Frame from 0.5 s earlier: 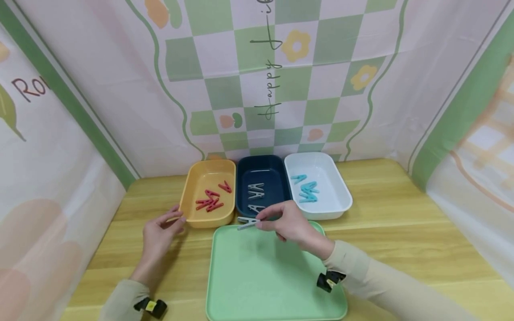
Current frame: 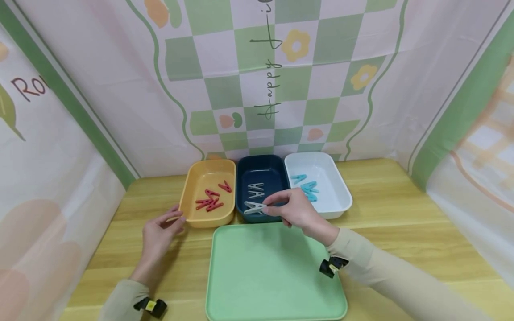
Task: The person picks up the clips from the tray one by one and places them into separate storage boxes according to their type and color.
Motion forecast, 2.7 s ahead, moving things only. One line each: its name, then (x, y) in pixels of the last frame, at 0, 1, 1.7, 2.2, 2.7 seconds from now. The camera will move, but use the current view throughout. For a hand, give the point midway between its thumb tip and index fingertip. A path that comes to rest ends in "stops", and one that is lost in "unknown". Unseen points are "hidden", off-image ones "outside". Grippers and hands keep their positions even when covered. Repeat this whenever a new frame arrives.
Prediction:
pale gray clothespin: (254, 208) (259, 191) (261, 192) (262, 188) hidden
right hand: (274, 208) (277, 189) stops

